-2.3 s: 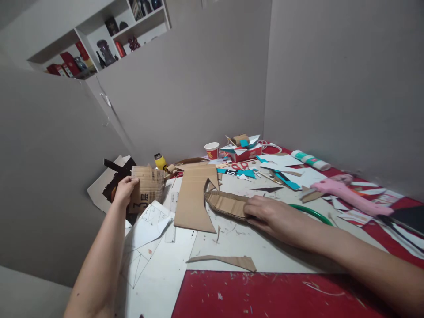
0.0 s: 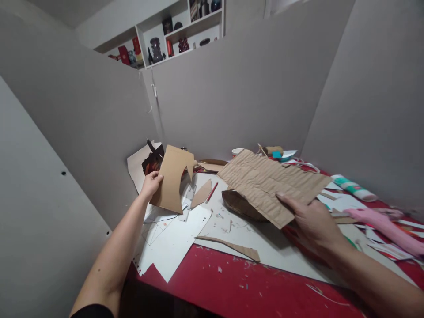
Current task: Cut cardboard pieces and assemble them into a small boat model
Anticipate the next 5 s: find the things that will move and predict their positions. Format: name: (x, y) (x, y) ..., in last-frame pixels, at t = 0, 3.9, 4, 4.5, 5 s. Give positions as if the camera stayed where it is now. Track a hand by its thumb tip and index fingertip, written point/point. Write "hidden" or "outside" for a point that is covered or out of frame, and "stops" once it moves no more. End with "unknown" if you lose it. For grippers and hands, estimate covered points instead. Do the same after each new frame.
large cardboard sheet with curved cutout: (172, 177) (189, 193) (188, 195) (188, 196) (190, 201)
wrinkled cardboard piece: (273, 185) hidden (201, 201) stops
orange and green scissors: hidden (277, 219) (280, 215) (292, 225) (288, 227)
left hand: (164, 173)/(164, 171) (180, 185)/(181, 174) (179, 184)/(180, 174) (179, 185)/(181, 175) (183, 189)/(187, 179)
right hand: (276, 192)/(274, 182) (268, 223)/(271, 232) (267, 217)/(280, 231) (283, 236)/(282, 238) (286, 241)/(289, 246)

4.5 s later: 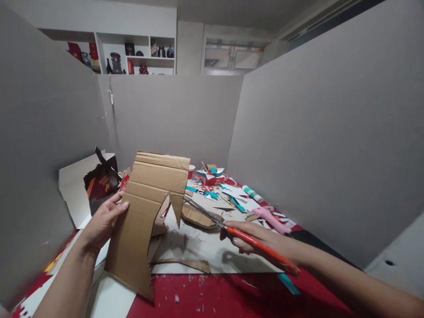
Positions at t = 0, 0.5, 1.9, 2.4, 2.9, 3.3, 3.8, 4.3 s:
large cardboard sheet with curved cutout: (142, 216) (144, 223) (147, 223) (147, 226) (149, 225) (152, 228) (152, 230) (156, 234)
left hand: (132, 204)/(135, 192) (137, 208)/(142, 196) (139, 207)/(140, 194) (142, 208)/(143, 193) (143, 209)/(145, 193) (147, 210)/(148, 195) (149, 211)/(150, 196) (154, 214)/(155, 198)
right hand: (228, 244)/(226, 246) (230, 248)/(231, 253) (227, 247)/(237, 251) (225, 247)/(243, 252) (227, 244)/(244, 254) (229, 248)/(236, 253) (225, 248)/(246, 252) (223, 246)/(245, 250)

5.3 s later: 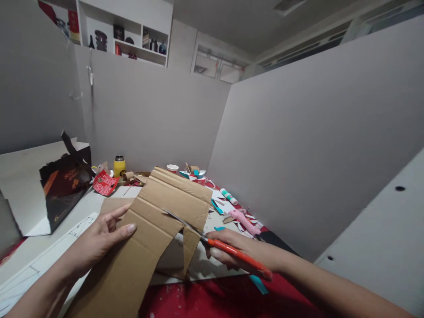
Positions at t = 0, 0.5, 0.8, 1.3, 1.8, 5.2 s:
large cardboard sheet with curved cutout: (140, 243) (143, 246) (142, 247) (149, 246) (152, 251) (101, 278)
orange and green scissors: (211, 242) (211, 246) (211, 247) (220, 251) (225, 256) (170, 243)
left hand: (137, 222)/(139, 205) (139, 223)/(141, 207) (140, 225)/(143, 207) (144, 226)/(144, 206) (147, 229)/(146, 210) (117, 233)/(126, 212)
right hand: (207, 254)/(220, 259) (205, 260)/(219, 261) (206, 257)/(224, 262) (203, 261)/(209, 268) (202, 263)/(191, 260) (166, 247)/(176, 277)

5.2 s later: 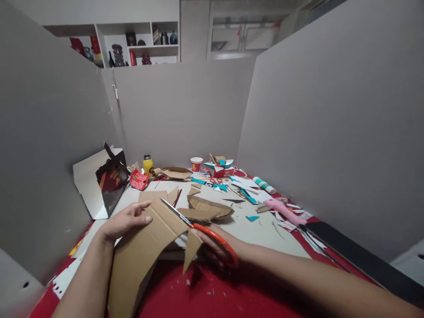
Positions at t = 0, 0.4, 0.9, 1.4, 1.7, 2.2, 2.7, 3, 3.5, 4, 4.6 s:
large cardboard sheet with curved cutout: (144, 247) (119, 225) (113, 221) (116, 235) stops
orange and green scissors: (196, 227) (210, 218) (227, 219) (242, 204) (238, 205) (235, 209) (234, 211) (232, 214) (227, 220) (222, 223) (220, 226)
thin tapered cardboard strip: hidden (185, 249) (185, 249) (185, 249) (185, 249) (199, 257) outside outside hidden hidden hidden
left hand: (151, 217)/(156, 202) (114, 199)/(106, 190) (115, 190)/(111, 189) (193, 219)/(182, 203) (190, 217)/(182, 202) (192, 260)/(194, 258) outside outside outside unknown
right hand: (192, 230)/(204, 255) (207, 219)/(206, 239) (224, 224)/(219, 239) (234, 207)/(228, 217) (228, 210)/(228, 218) (225, 215)/(224, 224) (224, 218)/(223, 226) (221, 222)/(221, 230) (216, 227)/(218, 236) (212, 233)/(229, 252) (210, 236)/(228, 254)

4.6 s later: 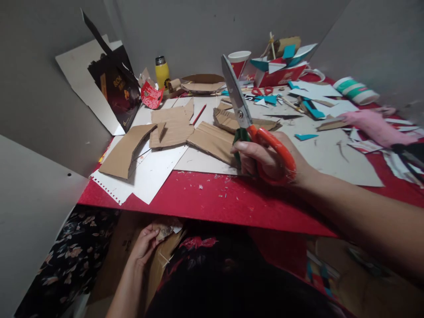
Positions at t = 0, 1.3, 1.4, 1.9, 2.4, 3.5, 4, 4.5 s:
orange and green scissors: (251, 131) (306, 90) (301, 90) (291, 84) (278, 91) (261, 116) (241, 136) (240, 137)
creased rectangular cardboard piece: (213, 142) (218, 145) (219, 145) (197, 146) (216, 125) (156, 83) (160, 85) (164, 88)
right hand: (231, 144)/(251, 163) (277, 97)/(278, 114) (273, 102)/(274, 115) (264, 100)/(266, 109) (249, 112)/(261, 115) (258, 122)/(237, 137) (241, 146)/(225, 151) (236, 150)/(226, 150)

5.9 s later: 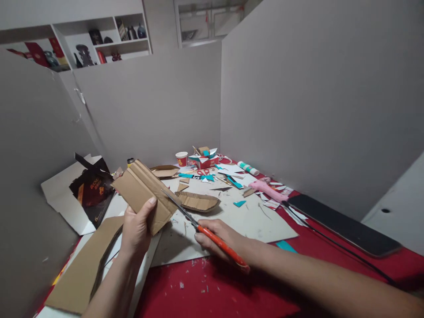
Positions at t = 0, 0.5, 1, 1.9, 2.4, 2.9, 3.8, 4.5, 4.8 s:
orange and green scissors: (200, 229) (200, 233) (202, 232) (200, 231) (203, 228) (202, 232) (201, 234) stops
creased rectangular cardboard piece: (144, 196) (142, 200) (142, 202) (140, 203) (152, 207) (151, 207) (156, 213) (153, 218) (153, 218)
left hand: (156, 198)/(149, 190) (147, 193)/(137, 185) (146, 194)/(137, 186) (143, 193)/(131, 182) (158, 197)/(147, 186) (157, 197)/(146, 186) (158, 200)/(150, 190) (145, 195)/(140, 190) (147, 197)/(143, 190)
right hand: (193, 239)/(208, 243) (192, 245)/(208, 247) (199, 240)/(213, 250) (196, 244)/(209, 249) (198, 238)/(214, 248) (198, 242)/(212, 251) (196, 244)/(207, 249) (193, 251)/(207, 253) (197, 244)/(209, 252)

